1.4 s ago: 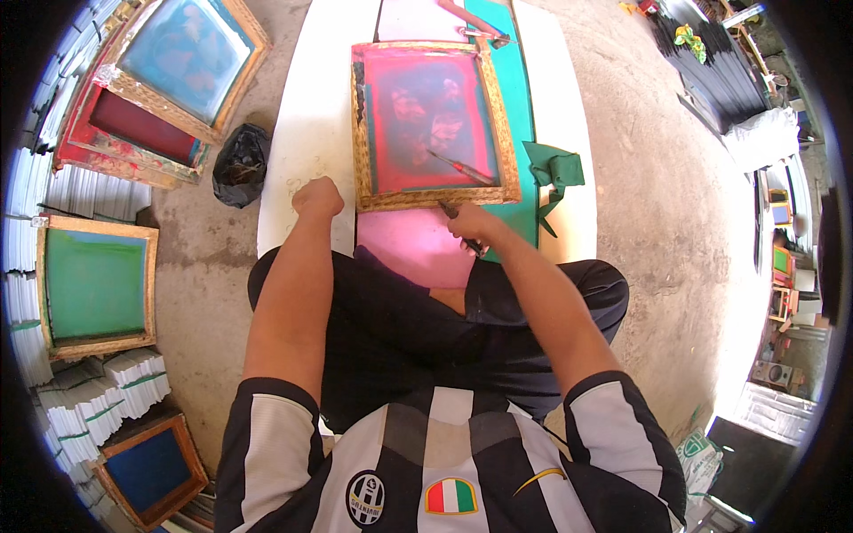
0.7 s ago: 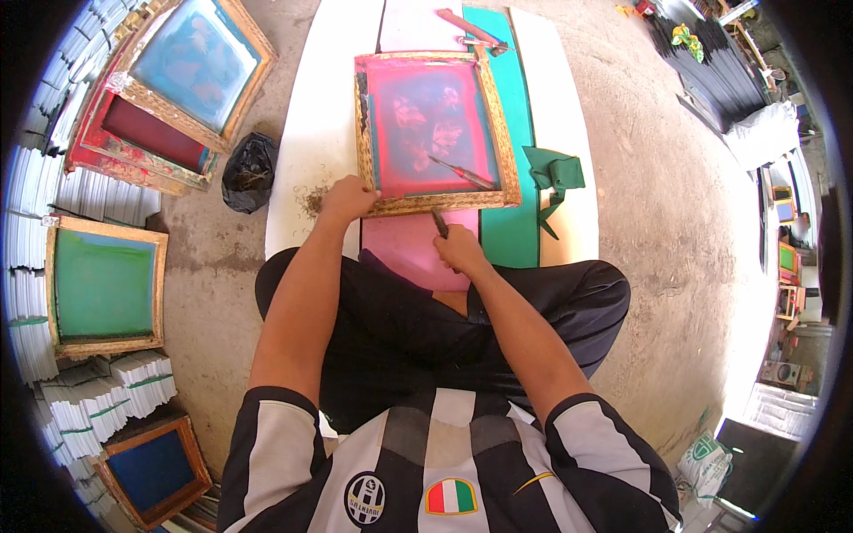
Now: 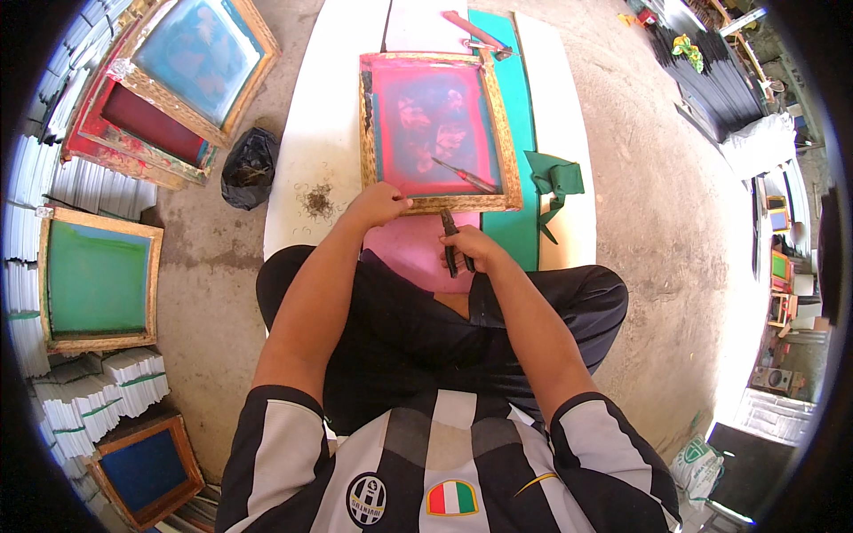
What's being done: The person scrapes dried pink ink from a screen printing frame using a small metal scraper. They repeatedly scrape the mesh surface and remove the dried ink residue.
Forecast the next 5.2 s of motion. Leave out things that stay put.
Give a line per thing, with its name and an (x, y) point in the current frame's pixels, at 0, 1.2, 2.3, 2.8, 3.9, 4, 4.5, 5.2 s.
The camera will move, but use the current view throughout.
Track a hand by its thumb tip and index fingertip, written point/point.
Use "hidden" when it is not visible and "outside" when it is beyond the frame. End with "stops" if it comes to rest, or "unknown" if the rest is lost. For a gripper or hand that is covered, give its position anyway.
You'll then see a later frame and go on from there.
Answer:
dark metal pliers: (453, 240) (455, 232) (435, 244) (457, 232) (438, 237) (438, 237) (473, 231) (488, 219)
left hand: (410, 201)/(396, 212) (413, 205)/(397, 208) (387, 200)/(385, 203) (322, 196)/(320, 190) (424, 206)/(418, 213) (424, 207)/(418, 213) (387, 196)/(383, 196) (388, 198)/(383, 195)
right hand: (442, 239)/(442, 245) (446, 232)/(451, 242) (426, 246)/(427, 249) (446, 231)/(448, 238) (429, 243)/(440, 243) (427, 245)/(437, 245) (462, 232)/(467, 236) (474, 217)/(486, 227)

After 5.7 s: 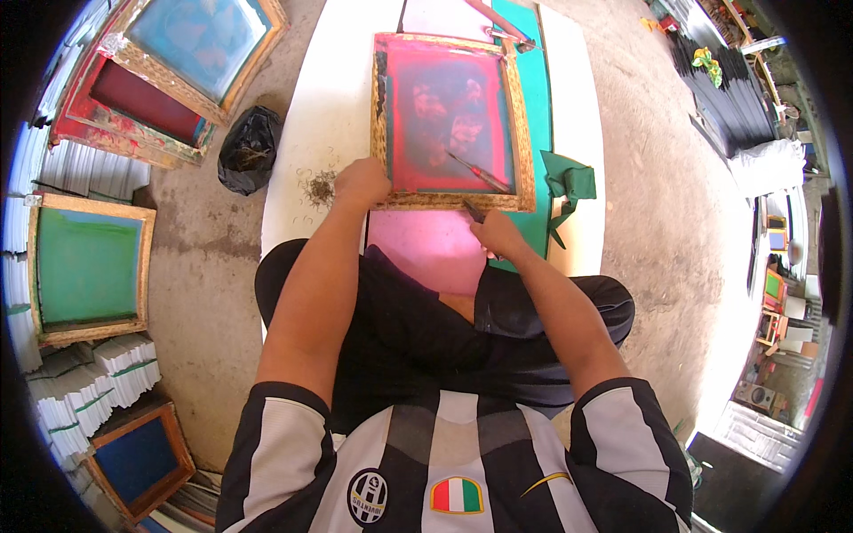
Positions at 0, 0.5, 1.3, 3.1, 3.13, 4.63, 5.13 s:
dark metal pliers: (481, 221) (472, 219) (433, 238) (442, 234) (440, 231) (481, 226) (475, 222)
left hand: (375, 182)/(371, 178) (323, 186)/(319, 180) (409, 208)/(411, 207) (412, 198)/(415, 193) (417, 201)/(419, 196) (355, 186)/(353, 180) (363, 189)/(361, 182)
right hand: (476, 226)/(485, 236) (466, 224)/(475, 227) (425, 249)/(425, 247) (435, 237)/(444, 238) (432, 238)/(441, 239) (467, 220)/(477, 230) (473, 227)/(474, 236)

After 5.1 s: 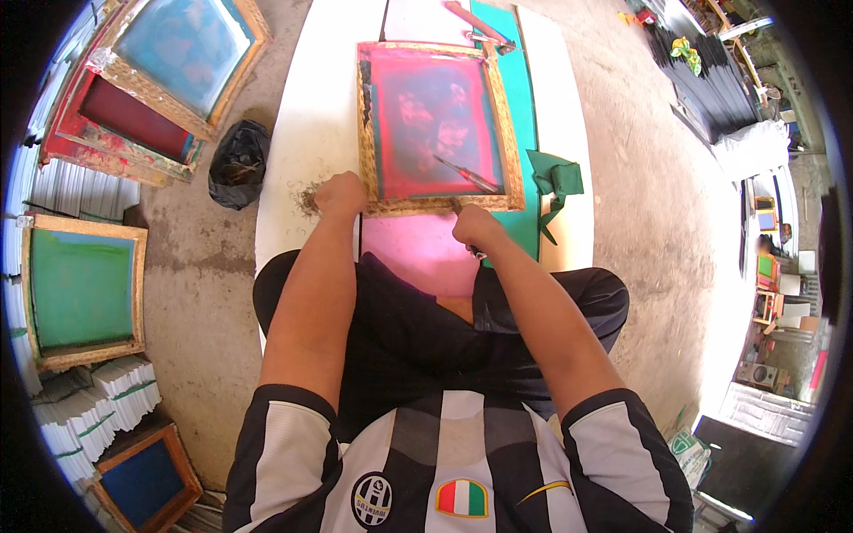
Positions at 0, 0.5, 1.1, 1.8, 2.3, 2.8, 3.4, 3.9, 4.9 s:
dark metal pliers: (467, 225) (458, 222) (452, 214) (446, 216) (416, 240) (446, 231) (459, 226) (456, 221) (429, 238)
left hand: (354, 199)/(351, 192) (349, 197)/(343, 192) (377, 211)/(365, 200) (396, 224)/(392, 196) (391, 211)/(391, 209) (311, 195)/(312, 193) (313, 201)/(314, 199) (327, 207)/(328, 201) (394, 210)/(396, 204)
right hand: (465, 230)/(466, 239) (459, 227)/(461, 227) (455, 223)/(454, 226) (439, 223)/(444, 217) (409, 253)/(411, 251) (432, 230)/(437, 239) (449, 229)/(453, 235) (452, 227)/(453, 235) (419, 250)/(421, 245)

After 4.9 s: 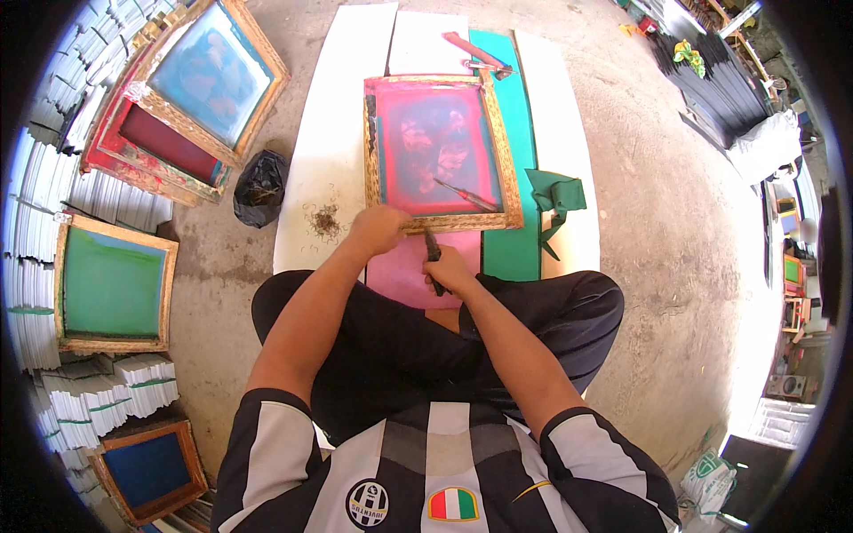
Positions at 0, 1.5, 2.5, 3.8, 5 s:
dark metal pliers: (435, 256) (466, 246) (433, 263) (462, 243) (430, 267)
left hand: (399, 229)/(402, 224) (364, 225)/(363, 220) (413, 238)/(412, 233) (356, 222)/(355, 218) (398, 235)/(394, 235)
right hand: (425, 267)/(427, 263) (458, 248)/(463, 251) (426, 272)/(427, 271) (459, 251)/(464, 248) (417, 266)/(417, 270)

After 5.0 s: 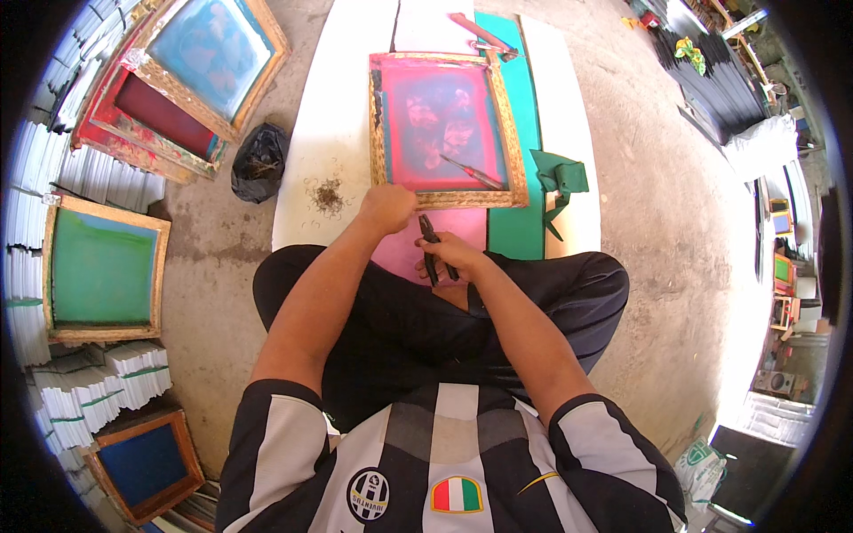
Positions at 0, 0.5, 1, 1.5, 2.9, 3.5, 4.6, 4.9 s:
dark metal pliers: (433, 245) (455, 233) (458, 229) (450, 235) (466, 230) (458, 225) (429, 237) (459, 229)
left hand: (402, 211)/(398, 211) (333, 200)/(333, 196) (344, 198)/(341, 190) (378, 202)/(385, 187) (388, 197)/(389, 193) (389, 198)/(390, 194) (400, 207)/(399, 204) (349, 198)/(349, 196)
right hand: (420, 244)/(419, 248) (442, 231)/(445, 237) (449, 229)/(454, 234) (439, 231)/(441, 240) (459, 237)/(462, 237) (457, 230)/(458, 231) (416, 235)/(419, 240) (450, 229)/(454, 239)

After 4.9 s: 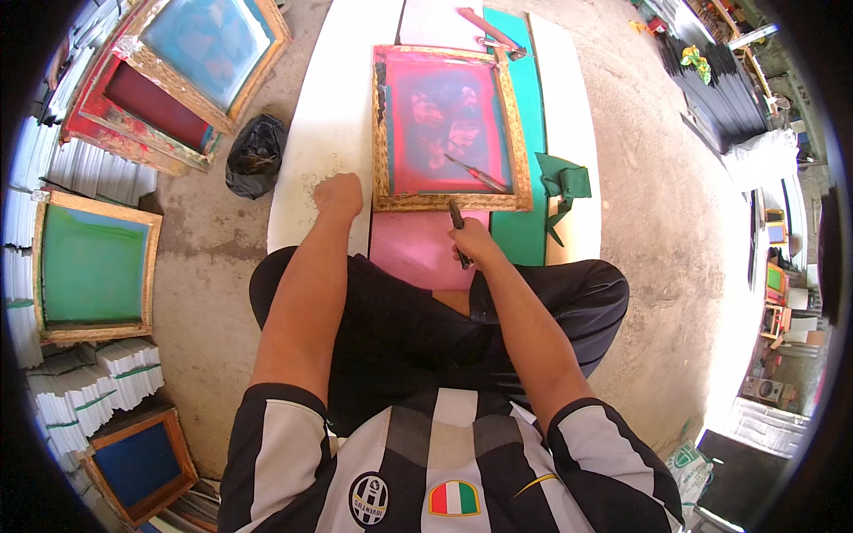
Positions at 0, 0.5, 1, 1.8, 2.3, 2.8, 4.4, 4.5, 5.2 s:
dark metal pliers: (460, 231) (463, 225) (461, 223) (433, 234) (462, 229) (466, 223) (458, 215) (458, 216) (444, 232)
left hand: (348, 195)/(348, 193) (356, 199)/(353, 193) (374, 200)/(372, 195) (414, 208)/(411, 204) (358, 191)/(359, 189) (344, 198)/(345, 194) (401, 201)/(401, 197) (402, 202)/(401, 198) (411, 203)/(419, 193)
right hand: (450, 230)/(455, 240) (456, 228)/(460, 232) (459, 229)/(462, 229) (422, 245)/(423, 239) (451, 226)/(455, 229) (456, 228)/(462, 232) (457, 219)/(463, 225) (457, 220)/(463, 225) (439, 235)/(446, 235)

